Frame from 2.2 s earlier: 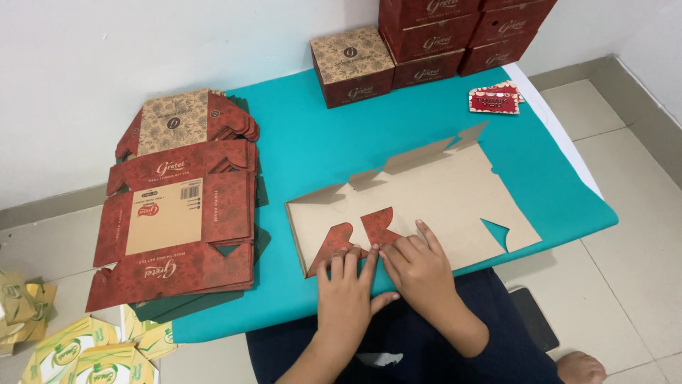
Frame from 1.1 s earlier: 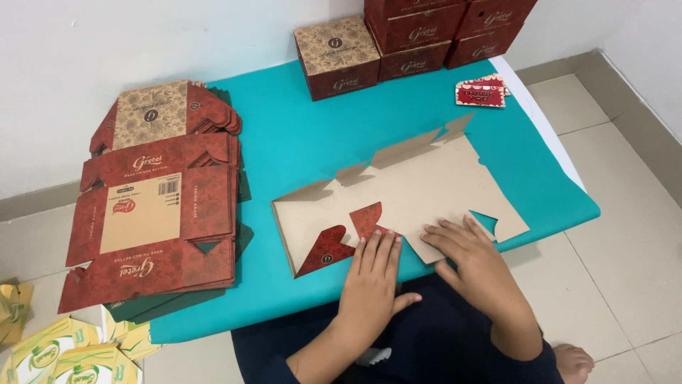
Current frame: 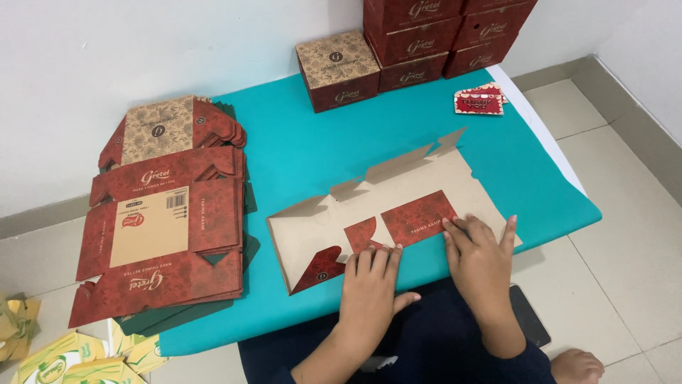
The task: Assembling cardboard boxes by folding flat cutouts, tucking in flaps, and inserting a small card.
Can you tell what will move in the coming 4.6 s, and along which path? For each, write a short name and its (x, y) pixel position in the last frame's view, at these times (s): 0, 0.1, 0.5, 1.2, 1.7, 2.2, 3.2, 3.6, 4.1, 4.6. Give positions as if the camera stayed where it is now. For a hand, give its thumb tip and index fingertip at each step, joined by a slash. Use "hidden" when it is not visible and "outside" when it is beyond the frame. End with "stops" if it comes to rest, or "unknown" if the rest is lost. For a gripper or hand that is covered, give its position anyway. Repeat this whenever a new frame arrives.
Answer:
red and tan cardboard box: (389, 210) (390, 209) (389, 210) (387, 210) (390, 208) (388, 208) (383, 202) (364, 185) (367, 191) (363, 193)
left hand: (420, 297)/(395, 244) (420, 295)/(395, 243) (415, 292)/(394, 242) (453, 282)/(442, 230) (478, 269)/(449, 213) (481, 284)/(472, 219) (428, 213)/(442, 191) (418, 207)/(423, 194) (413, 210)/(411, 186) (414, 210)/(417, 197)
right hand: (447, 238)/(448, 220) (442, 237)/(449, 217) (410, 261)/(410, 239) (475, 245)/(479, 220) (538, 238)/(537, 218) (479, 222)/(478, 203) (488, 220)/(490, 200) (440, 195)/(444, 182) (454, 187)/(457, 179) (450, 189)/(438, 179)

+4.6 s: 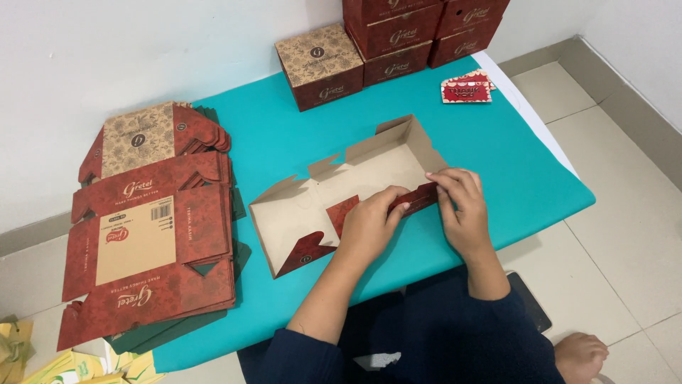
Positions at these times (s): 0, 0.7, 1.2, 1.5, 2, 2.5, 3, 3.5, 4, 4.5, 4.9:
red and tan cardboard box: (352, 194) (353, 192) (353, 192) (359, 184) (360, 179) (352, 182) (350, 181) (348, 183) (372, 170) (341, 179) (348, 163)
left hand: (404, 208)/(407, 194) (376, 252)/(332, 221) (366, 226)/(363, 218) (380, 211)/(381, 207) (387, 208)/(391, 205) (386, 207)/(385, 208) (391, 201)/(394, 201) (394, 202)/(397, 200) (363, 213)/(364, 217) (389, 254)/(363, 205) (336, 223)/(344, 208)
right hand: (439, 185)/(426, 175) (434, 195)/(424, 180) (429, 191)/(418, 188) (426, 198)/(416, 196) (423, 198)/(412, 195) (419, 197)/(408, 195) (417, 195)/(404, 194) (430, 191)/(420, 180) (455, 194)/(453, 156) (392, 249)/(376, 220) (376, 210)/(364, 193)

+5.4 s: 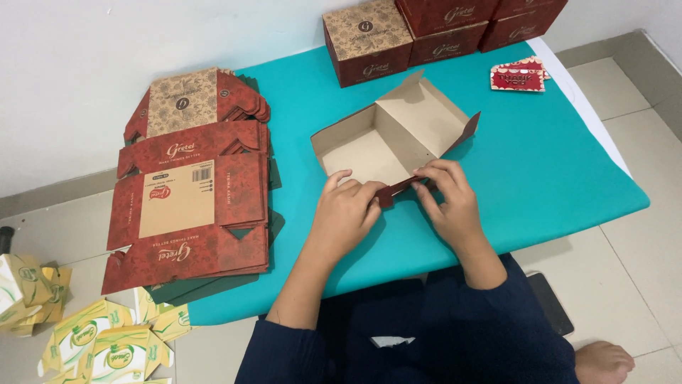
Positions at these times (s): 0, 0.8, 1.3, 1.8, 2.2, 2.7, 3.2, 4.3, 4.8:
red and tan cardboard box: (392, 139) (395, 140) (395, 139) (394, 133) (394, 136) (399, 139) (374, 180) (354, 163) (349, 168)
red thank-you card: (517, 79) (517, 79) (517, 79) (517, 79) (517, 79) (517, 79) (517, 79) (512, 71) (346, 200)
left hand: (372, 199)/(380, 187) (371, 202)/(372, 192) (363, 197)/(363, 196) (369, 193)/(371, 188) (377, 194)/(381, 193) (388, 200)/(387, 201) (331, 177)/(324, 160) (310, 167)/(315, 156) (308, 171)/(314, 159)
right hand: (416, 182)/(414, 171) (410, 195)/(392, 170) (409, 194)/(394, 167) (413, 194)/(394, 166) (411, 194)/(395, 168) (407, 198)/(398, 173) (421, 198)/(415, 203) (523, 89)/(520, 82) (372, 192)/(375, 194)

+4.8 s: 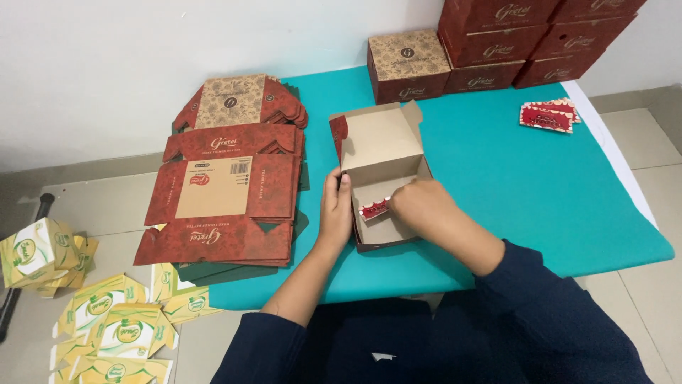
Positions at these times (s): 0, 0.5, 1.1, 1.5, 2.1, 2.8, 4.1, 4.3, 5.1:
red and tan cardboard box: (384, 179) (392, 176) (405, 188) (413, 207) (415, 212) (413, 209) (409, 212) stops
red thank-you card: (377, 209) (393, 222) (393, 222) (393, 222) (393, 222) (393, 222) hidden hidden hidden
left hand: (345, 177)/(351, 167) (353, 177)/(347, 160) (367, 207)/(348, 146) (382, 201)/(365, 155) (365, 195)/(367, 158) (369, 186)/(363, 159) (351, 222)/(363, 187) (369, 226)/(366, 195) (348, 208)/(345, 184)
right hand: (401, 205)/(404, 208) (453, 116)/(455, 117) (457, 169)/(458, 134) (459, 197)/(454, 154) (460, 204)/(454, 162) (459, 205)/(453, 165) (463, 237)/(451, 193) (468, 238)/(454, 198) (462, 236)/(460, 225)

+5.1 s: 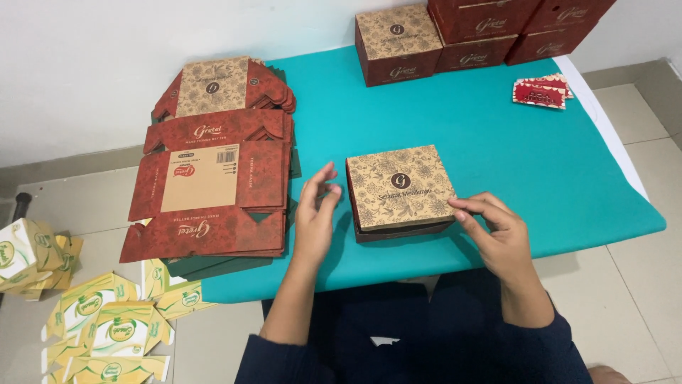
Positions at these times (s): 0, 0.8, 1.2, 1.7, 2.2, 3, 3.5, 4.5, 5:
red and tan cardboard box: (401, 193) (401, 190) (398, 188) (398, 188) (401, 184) (405, 12) stops
left hand: (338, 190)/(334, 166) (355, 201)/(355, 181) (365, 226)/(366, 217) (362, 229)/(366, 220) (364, 238)/(346, 209) (372, 237)/(370, 226) (377, 236)/(375, 228) (330, 251)/(331, 235) (212, 251)/(201, 228)
right hand: (455, 213)/(451, 202) (453, 218)/(450, 203) (454, 215)/(449, 205) (452, 218)/(446, 210) (448, 216)/(454, 208) (429, 49)/(447, 16) (385, 93)/(394, 59) (368, 222)/(360, 187) (373, 219)/(369, 195)

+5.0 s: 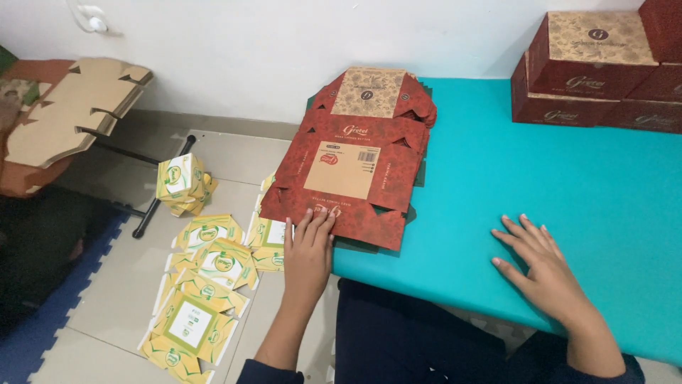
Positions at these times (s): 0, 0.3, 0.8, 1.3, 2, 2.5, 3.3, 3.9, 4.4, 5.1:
flat red and tan box cutout: (347, 156) (346, 160) (342, 121) (250, 93) (522, 233) (550, 234) (546, 234) stops
left hand: (333, 237)/(331, 213) (328, 238)/(330, 227) (296, 179)/(289, 148) (242, 192)/(236, 182) (492, 307)/(525, 327) (492, 367)/(494, 317) (482, 310)/(475, 308) (541, 369)/(541, 304) (534, 364)/(524, 294) (489, 344)/(479, 281)
right hand: (493, 260)/(493, 234) (494, 256)/(492, 233) (501, 262)/(496, 238) (513, 264)/(509, 239) (626, 308)/outside (565, 357)/(558, 329) (596, 344)/(583, 337) (575, 287)/(567, 271) (527, 307)/(537, 273) (531, 324)/(568, 292)

